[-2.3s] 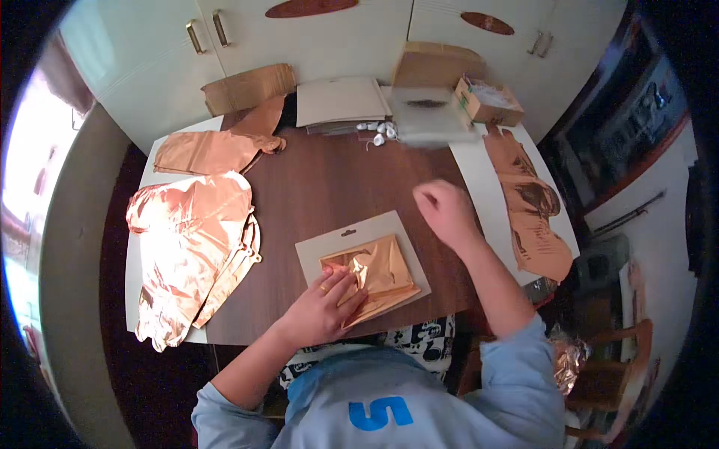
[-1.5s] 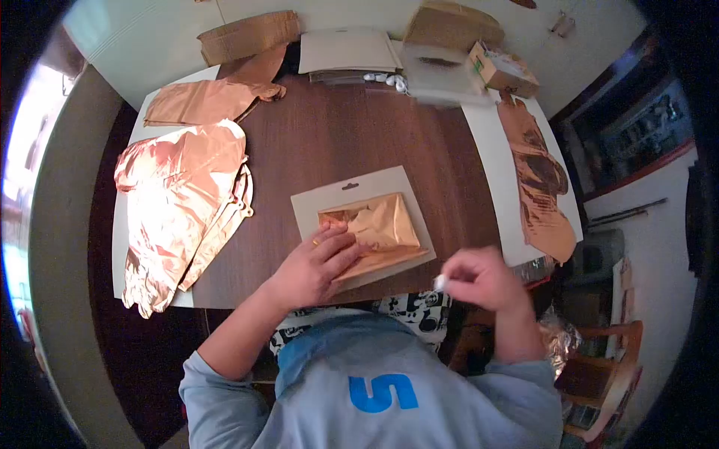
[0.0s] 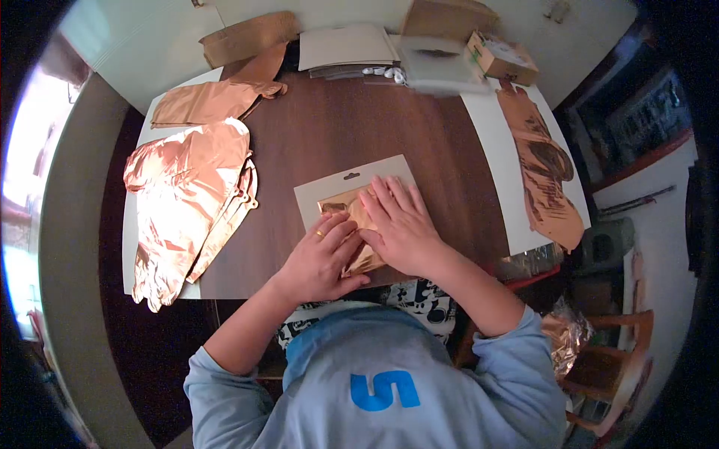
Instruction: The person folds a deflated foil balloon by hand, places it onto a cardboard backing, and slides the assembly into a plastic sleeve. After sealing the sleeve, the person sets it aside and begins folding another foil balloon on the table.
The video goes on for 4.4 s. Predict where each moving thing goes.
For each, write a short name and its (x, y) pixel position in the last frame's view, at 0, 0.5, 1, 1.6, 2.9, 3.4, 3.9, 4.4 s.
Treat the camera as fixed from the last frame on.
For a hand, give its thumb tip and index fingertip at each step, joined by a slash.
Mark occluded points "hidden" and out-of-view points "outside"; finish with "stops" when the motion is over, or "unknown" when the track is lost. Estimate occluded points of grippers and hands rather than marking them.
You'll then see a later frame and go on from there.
folded rose-gold foil balloon: (365, 228) (360, 220) (364, 243) (380, 261) (458, 237) (477, 231) (441, 274) (409, 300)
cardboard backing card: (362, 218) (358, 213) (362, 236) (374, 255) (456, 230) (473, 224) (435, 270) (403, 296)
clear plastic sleeve: hidden hidden hidden hidden (449, 58) (446, 69) (417, 144) (375, 201)
left hand: (367, 278)/(364, 234) (369, 260)/(350, 193) (373, 288)/(352, 222) (381, 305)/(357, 237) (441, 72)/(437, 67) (434, 58)/(431, 58) (402, 158)/(399, 150) (363, 246)/(356, 230)
right hand: (363, 234)/(367, 189) (361, 230)/(362, 184) (366, 254)/(372, 203) (401, 285)/(382, 283) (482, 259)/(477, 237) (499, 255)/(496, 238) (479, 281)/(465, 265) (445, 305)/(431, 287)

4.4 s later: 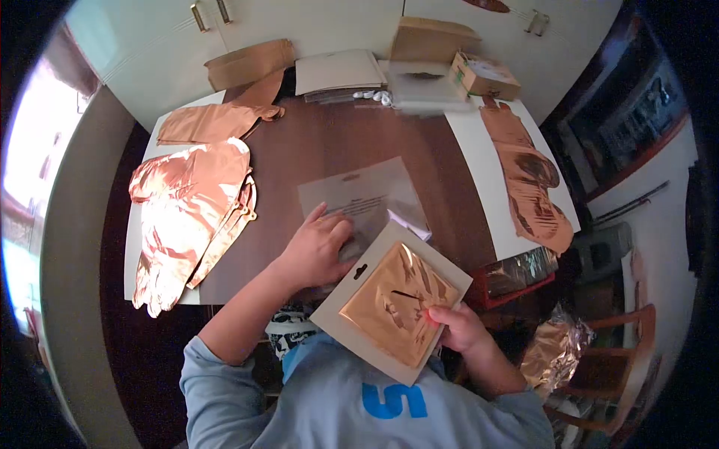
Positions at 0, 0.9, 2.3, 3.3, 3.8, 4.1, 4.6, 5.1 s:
folded rose-gold foil balloon: (398, 303) (404, 299) (372, 344) (368, 268) (368, 261) (369, 261) (375, 258) (363, 253)
cardboard backing card: (392, 300) (401, 294) (371, 338) (364, 277) (364, 268) (365, 267) (371, 264) (361, 261)
clear plastic sleeve: (363, 210) (370, 217) (365, 299) (363, 276) (363, 266) (365, 265) (370, 262) (361, 257)
left hand: (353, 252)/(346, 237) (355, 267)/(347, 258) (333, 327)/(338, 317) (336, 333)/(300, 284) (342, 335)/(321, 281) (373, 277)/(341, 219) (374, 257)/(347, 197) (344, 294)/(337, 255)
right hand: (432, 306)/(419, 291) (422, 320)/(420, 322) (451, 296)/(427, 278) (406, 326)/(426, 273) (413, 315)/(431, 271) (414, 317)/(423, 293) (390, 310)/(376, 310) (385, 309)/(374, 309)

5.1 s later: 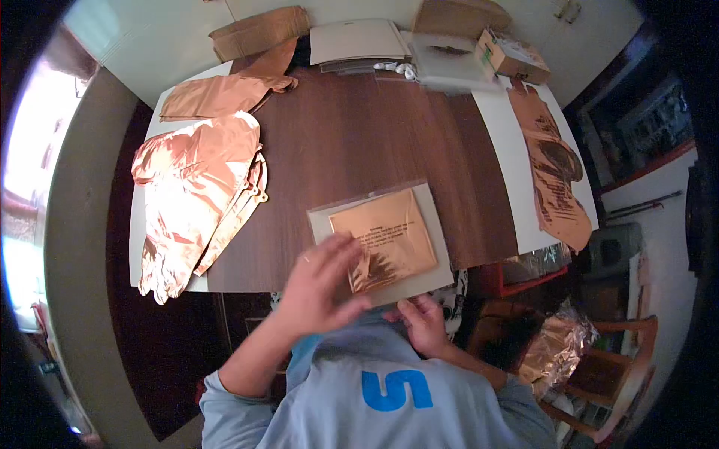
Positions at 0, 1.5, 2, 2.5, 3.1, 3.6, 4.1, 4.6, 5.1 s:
folded rose-gold foil balloon: (382, 239) (390, 254) (388, 252) (390, 256) (396, 255) (398, 250) (393, 254) (391, 260) (384, 253)
cardboard backing card: (380, 247) (385, 255) (386, 253) (386, 257) (393, 255) (394, 249) (386, 252) (387, 255) (380, 247)
clear plastic sleeve: (380, 244) (385, 253) (386, 251) (386, 255) (393, 254) (394, 248) (386, 251) (387, 254) (380, 247)
left hand: (363, 287)/(356, 246) (372, 202)/(369, 200) (373, 193)/(371, 188) (380, 203)/(373, 202) (396, 200)/(387, 202) (385, 189)/(381, 174) (404, 259)/(387, 209) (402, 256)/(386, 203) (377, 311)/(374, 262)

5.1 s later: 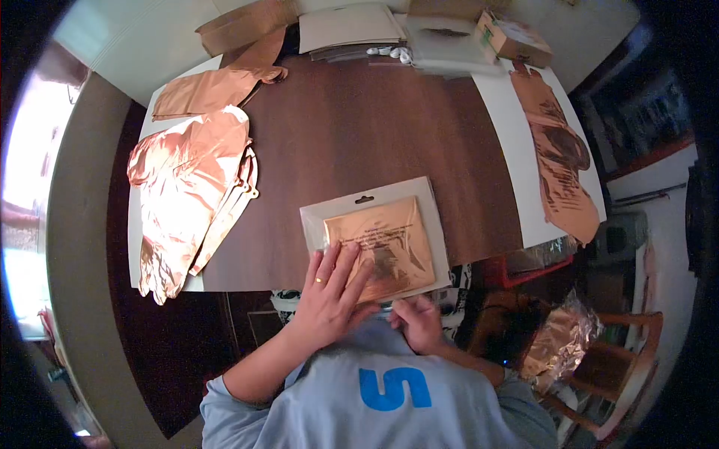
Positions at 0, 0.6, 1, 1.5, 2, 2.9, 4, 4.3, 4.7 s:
folded rose-gold foil balloon: (380, 249) (370, 234) (364, 229) (359, 221) (357, 214) stops
cardboard backing card: (375, 242) (366, 228) (361, 225) (354, 214) stops
clear plastic sleeve: (375, 242) (366, 228) (361, 225) (354, 214) stops
thin clear straw: hidden hidden hidden hidden (381, 64) (423, 253) (429, 241) (431, 248) hidden
left hand: (373, 309)/(369, 259) (349, 296)/(327, 260) (344, 286)/(336, 271) (354, 284)/(361, 259) (350, 279)/(360, 254) (368, 266)/(371, 260) (385, 286)/(397, 265) stops
right hand: (395, 303)/(390, 306) (433, 312)/(441, 301) (411, 274)/(411, 258) (419, 274)/(416, 256) (395, 66)/(397, 64) (427, 261)/(432, 257) (432, 276)/(434, 262) (433, 283)/(438, 275) (435, 276)/(438, 269)

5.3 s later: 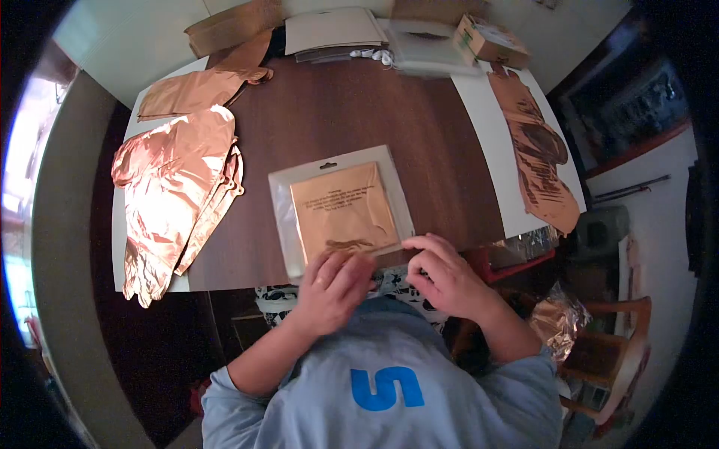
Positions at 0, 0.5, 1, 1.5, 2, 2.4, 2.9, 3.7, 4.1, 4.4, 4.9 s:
folded rose-gold foil balloon: (343, 211) (343, 214) (343, 214) (343, 214) (346, 215) (349, 218) (353, 219) (410, 298) (507, 299) (520, 251) hidden
cardboard backing card: (340, 209) (338, 211) (338, 211) (338, 211) (341, 210) (344, 214) (349, 214) (408, 290) (503, 295) (516, 251) hidden
clear plastic sleeve: (340, 209) (338, 211) (338, 211) (338, 211) (341, 210) (344, 214) (349, 214) (408, 290) (503, 295) (516, 251) hidden
left hand: (365, 289)/(368, 269) (252, 351)/(251, 358) (241, 340)/(251, 339) (237, 348)/(241, 350) (191, 317)/(196, 299) (313, 289)/(309, 280) (300, 273)/(290, 269) (353, 320)/(374, 306) (271, 319)/(276, 310) (236, 343)/(248, 338) (272, 362)/(270, 361)
right hand: (411, 279)/(417, 273) (405, 282)/(412, 273) (407, 286)/(411, 276) (408, 283)/(398, 252) (410, 272)/(401, 244) (410, 269)/(403, 246) (405, 248)/(419, 228) (472, 250)/(485, 223) (531, 291)/(527, 285) (529, 248)/(534, 241) (463, 287)/(468, 287)

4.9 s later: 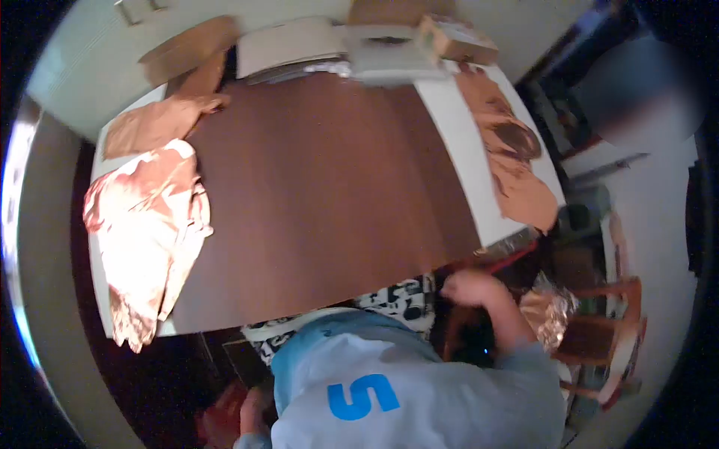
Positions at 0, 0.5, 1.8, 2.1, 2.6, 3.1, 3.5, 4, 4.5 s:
rose-gold letter A foil balloon: (140, 224) (140, 224) (121, 210) (178, 234) (280, 225) (336, 183) (331, 169) stops
long rose-gold foil balloon: (508, 147) (508, 147) (508, 147) (508, 147) (508, 147) (508, 147) (500, 136) (504, 142) (615, 243)
left hand: (267, 386)/(266, 385) (166, 349)/(156, 335) (158, 242)/(153, 226) (140, 205)/(127, 198) (173, 193)/(156, 172) (307, 199)/(302, 158) (307, 186)/(303, 146) (474, 141)/(474, 123) (504, 174)/(491, 129)
right hand: (445, 296)/(450, 294) (291, 375)/(294, 366) (129, 165)/(137, 166) (242, 229)/(223, 232) (356, 202)/(331, 174) (465, 115)/(468, 112) (482, 108)/(488, 112) (512, 106)/(512, 110) (604, 204)/(601, 202)

